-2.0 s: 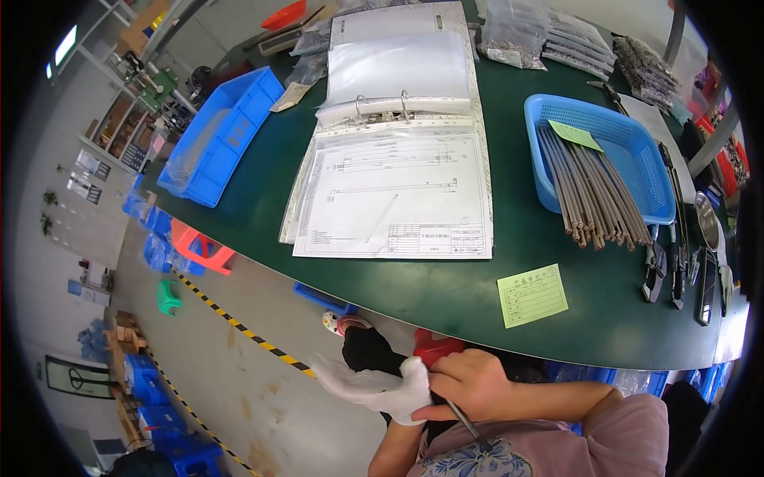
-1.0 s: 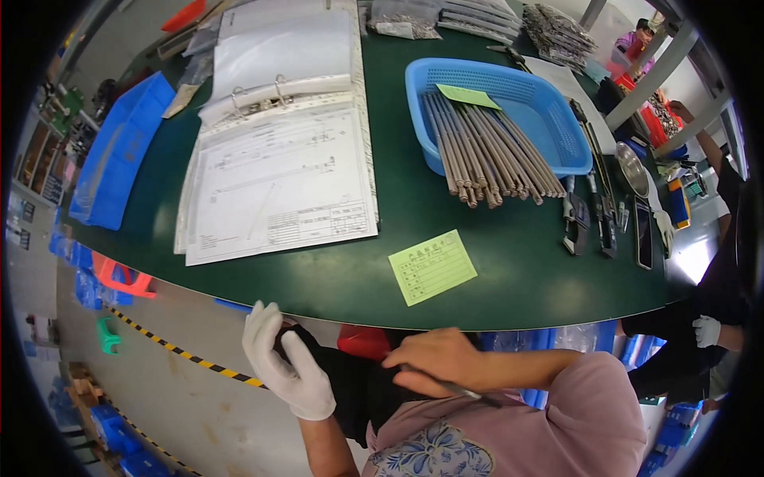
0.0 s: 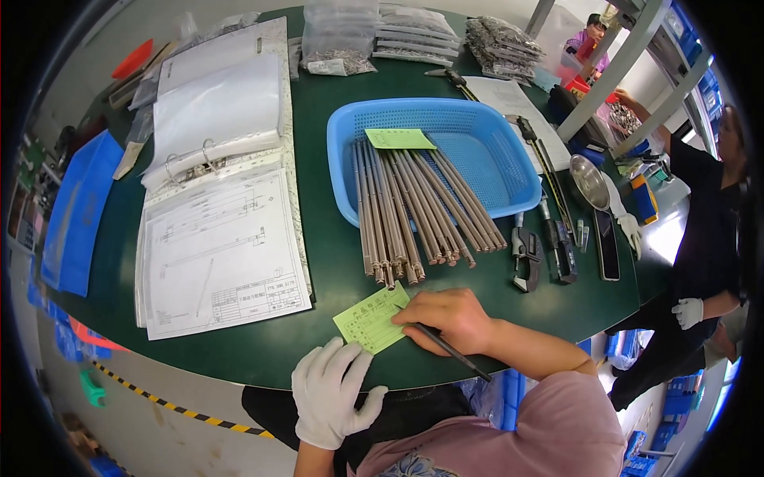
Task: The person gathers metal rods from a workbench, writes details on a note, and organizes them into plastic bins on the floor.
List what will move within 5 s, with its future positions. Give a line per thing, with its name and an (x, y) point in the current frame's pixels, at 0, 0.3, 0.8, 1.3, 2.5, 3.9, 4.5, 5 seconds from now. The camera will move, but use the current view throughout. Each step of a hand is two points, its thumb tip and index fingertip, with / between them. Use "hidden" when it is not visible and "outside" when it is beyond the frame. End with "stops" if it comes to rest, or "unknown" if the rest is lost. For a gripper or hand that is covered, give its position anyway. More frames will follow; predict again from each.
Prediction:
black pen: (446, 346) (451, 337) (458, 331) (475, 321) (482, 314) (458, 348) (446, 334) (449, 326)
right hand: (411, 331)/(402, 320) (415, 321)/(405, 312) (415, 322)/(409, 312) (417, 304)/(419, 301) (417, 297)/(430, 286) (390, 333)/(416, 335) (383, 337)/(408, 334) (388, 330)/(410, 328)

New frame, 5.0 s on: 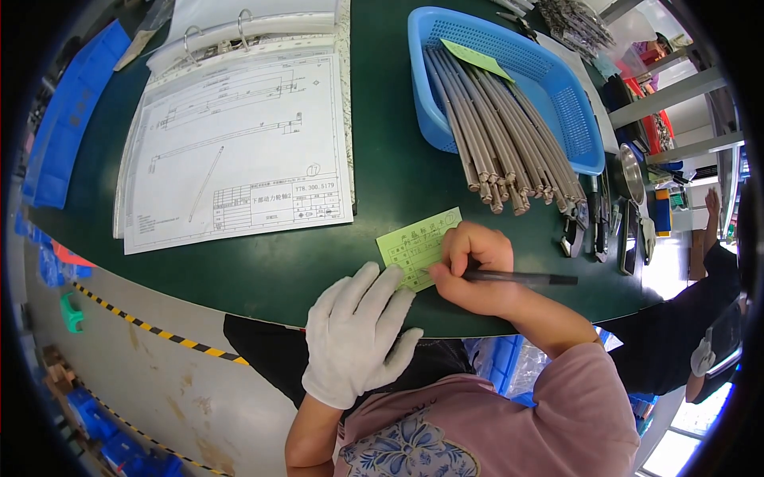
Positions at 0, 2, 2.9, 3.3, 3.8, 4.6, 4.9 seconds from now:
black pen: (501, 277) hidden (515, 278) (511, 280) (519, 276) stops

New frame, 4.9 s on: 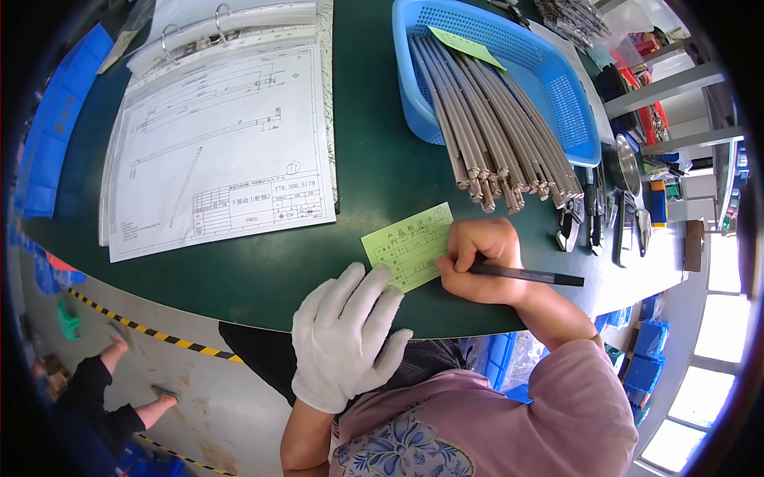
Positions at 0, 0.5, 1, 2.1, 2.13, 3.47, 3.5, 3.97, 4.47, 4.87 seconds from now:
black pen: (511, 273) (513, 273) (515, 272) (523, 270) (525, 265) (502, 301) (500, 299) stops

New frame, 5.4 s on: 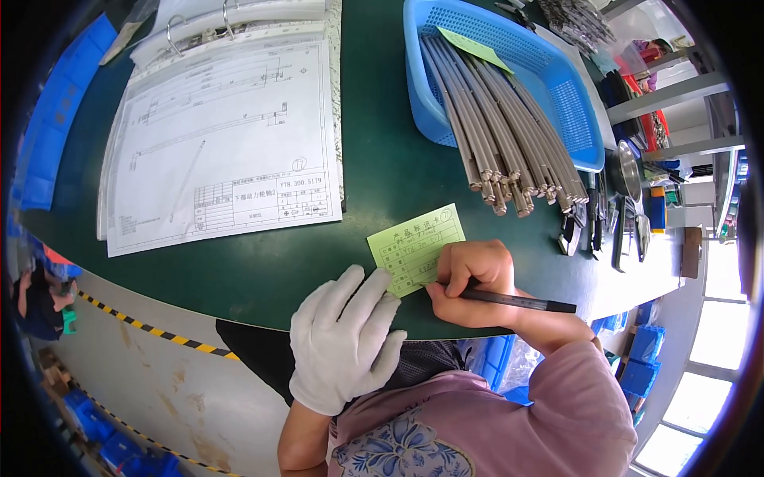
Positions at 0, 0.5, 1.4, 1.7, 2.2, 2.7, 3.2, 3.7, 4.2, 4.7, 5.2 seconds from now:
black pen: (503, 299) (488, 271) (506, 294) (601, 262) (596, 231) (608, 232) (601, 233) (595, 225) (595, 233) (599, 229) (138, 295)
green paper note: (418, 248) (415, 249) (423, 298) (543, 221) (579, 168) (595, 168) (581, 174) (577, 174) (579, 182) (560, 179) (130, 335)
green paper note: (475, 50) (475, 50) (475, 50) (475, 50) (453, 50) (574, 88) (592, 140) (592, 140) (592, 140) (592, 140) hidden
bundle of metal rods: (498, 123) (498, 123) (498, 123) (498, 123) (498, 123) (498, 123) (498, 123) (509, 129) (503, 123) (287, 142) outside
left hand: (391, 332)/(388, 302) (390, 327)/(390, 296) (355, 325)/(343, 275) (331, 206)/(373, 135) (406, 45)/(424, 40) (569, 68)/(579, 67) (431, 68)/(487, 80) (455, 107)/(503, 113) (459, 107)/(479, 102) (265, 237)/(230, 186) (189, 461)/(176, 450)
right hand: (429, 288)/(459, 289) (466, 235)/(454, 207) (465, 261)/(469, 255) (581, 208)/(597, 201) (594, 185)/(606, 180) (606, 188)/(617, 183) (598, 188)/(605, 181) (591, 186)/(600, 177) (591, 193)/(601, 185) (593, 185)/(602, 181) (127, 317)/(120, 300)

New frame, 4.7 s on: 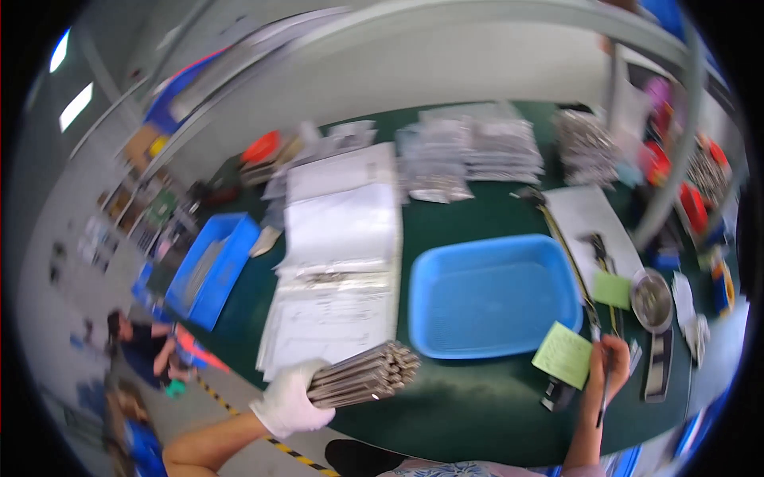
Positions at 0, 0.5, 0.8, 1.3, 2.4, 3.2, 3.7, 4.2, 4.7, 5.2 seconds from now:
black pen: (604, 384) (283, 410) (172, 466) (139, 456) (121, 379) (117, 342) (114, 317) (125, 293) (110, 256) (126, 224)
green paper note: (563, 354) (262, 426) outside (133, 468) (107, 434) (93, 380) hidden hidden hidden hidden
bundle of metal rods: (349, 379) outside outside outside (108, 434) (94, 378) (94, 335) (98, 301) (117, 266) (136, 228)
left hand: (343, 405)/(332, 386) outside outside outside (108, 431)/(108, 429) (100, 376)/(100, 374) (98, 341)/(99, 339) (101, 301)/(103, 300) (113, 267)/(114, 266) (136, 226)/(138, 226)
right hand: (599, 346)/(605, 340) (267, 417)/(265, 409) (171, 474)/(167, 469) (135, 457)/(132, 456) (122, 379)/(121, 378) (116, 342)/(117, 341) (114, 317)/(114, 315) (124, 295)/(125, 294) (111, 258)/(113, 258) (127, 227)/(129, 227)

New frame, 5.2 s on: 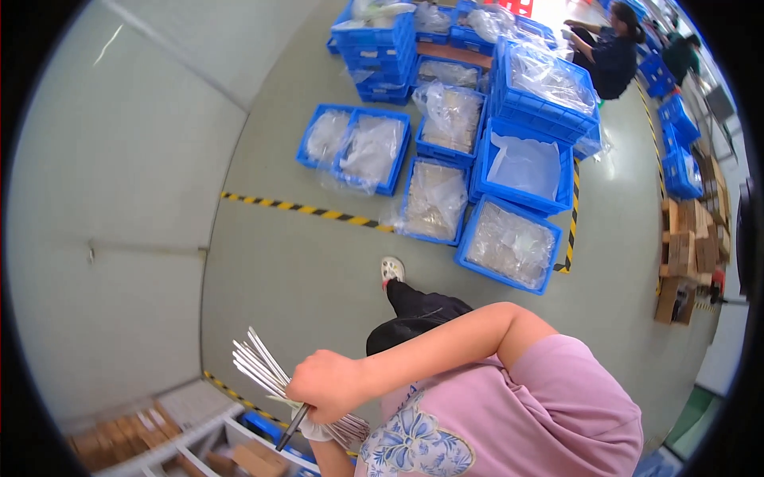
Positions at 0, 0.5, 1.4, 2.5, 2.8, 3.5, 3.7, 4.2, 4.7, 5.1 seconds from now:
black pen: (294, 426) (398, 177) (355, 190) (369, 189) (374, 189) (387, 191) (385, 193) (375, 202) (370, 200) (371, 191)
green paper note: hidden (372, 185) (349, 183) (364, 182) (388, 172) (383, 178) (383, 179) (369, 196) (363, 196) (366, 187)
bundle of metal rods: (301, 394) (206, 190) (300, 155) (308, 153) (324, 154) (359, 170) stops
translucent plastic liner: (369, 151) (369, 151) (374, 160) (389, 162) (394, 162) (388, 157) (387, 158) (385, 166) stops
left hand: (286, 406)/(285, 395) (206, 236)/(213, 222) (279, 179)/(287, 181) (293, 176)/(302, 178) (318, 180)/(324, 181) (362, 185)/(365, 183) (361, 188)/(363, 181) (364, 180)/(365, 180) (363, 178)/(367, 177) (366, 168)/(370, 167)
right hand: (318, 407)/(313, 396) (386, 195)/(390, 193) (345, 184)/(344, 186) (361, 186)/(362, 187) (391, 174)/(389, 174) (388, 182)/(387, 184) (387, 184)/(385, 187) (370, 200)/(369, 204) (363, 200)/(363, 203) (364, 187)/(364, 192)

